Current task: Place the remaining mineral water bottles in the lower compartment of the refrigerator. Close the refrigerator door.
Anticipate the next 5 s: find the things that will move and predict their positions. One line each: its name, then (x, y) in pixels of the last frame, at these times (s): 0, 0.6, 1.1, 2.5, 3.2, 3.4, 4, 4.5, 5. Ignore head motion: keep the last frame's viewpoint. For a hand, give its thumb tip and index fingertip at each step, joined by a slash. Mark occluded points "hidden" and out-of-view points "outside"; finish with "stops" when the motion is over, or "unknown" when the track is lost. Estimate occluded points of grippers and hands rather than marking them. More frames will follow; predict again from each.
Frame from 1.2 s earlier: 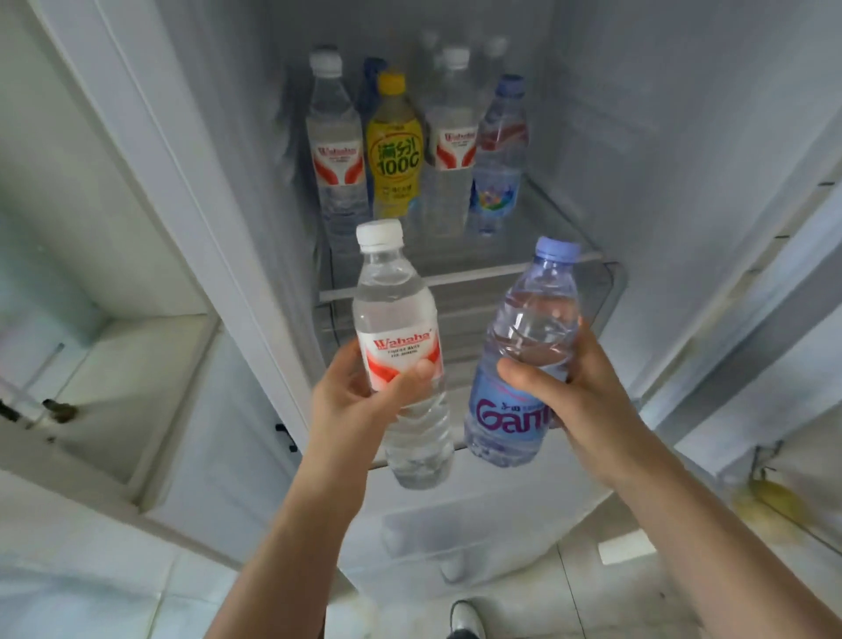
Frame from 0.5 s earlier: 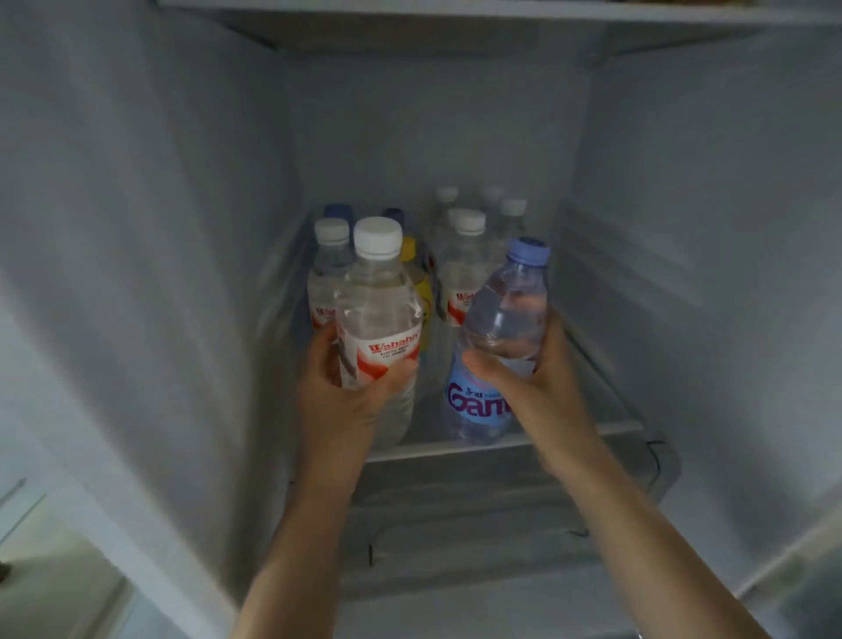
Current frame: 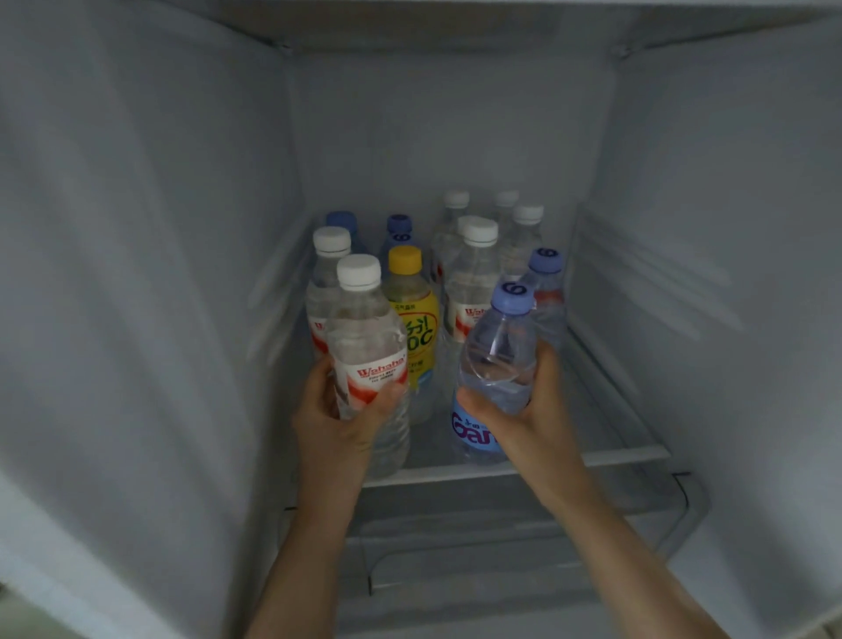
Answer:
clear Wahaha water bottle with white cap: (368, 369) (371, 364) (381, 365) (383, 377) stops
Ganten water bottle with blue cap: (496, 374) (487, 372) (481, 368) (476, 376) stops
left hand: (402, 387)/(364, 348) (413, 438)/(342, 379) (406, 452)/(363, 376) outside unknown
right hand: (459, 396)/(500, 335) (451, 438)/(508, 372) (462, 444)/(496, 368) outside/(529, 626) outside unknown

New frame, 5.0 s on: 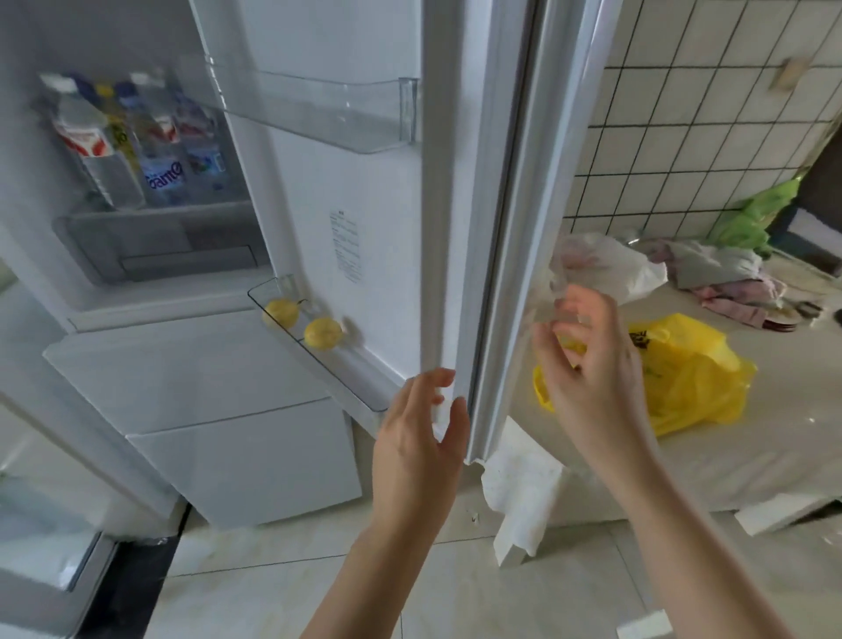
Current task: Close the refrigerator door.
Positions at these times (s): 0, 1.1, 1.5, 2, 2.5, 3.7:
white refrigerator door: (401, 198) (288, 191) (48, 226) outside outside (66, 131)
left hand: (457, 401)/(455, 380) (309, 433)/(277, 387) (52, 486)/(39, 429) outside outside outside
right hand: (536, 325)/(562, 291) (344, 366)/(354, 336) (24, 433)/(79, 336) outside outside (32, 218)/outside

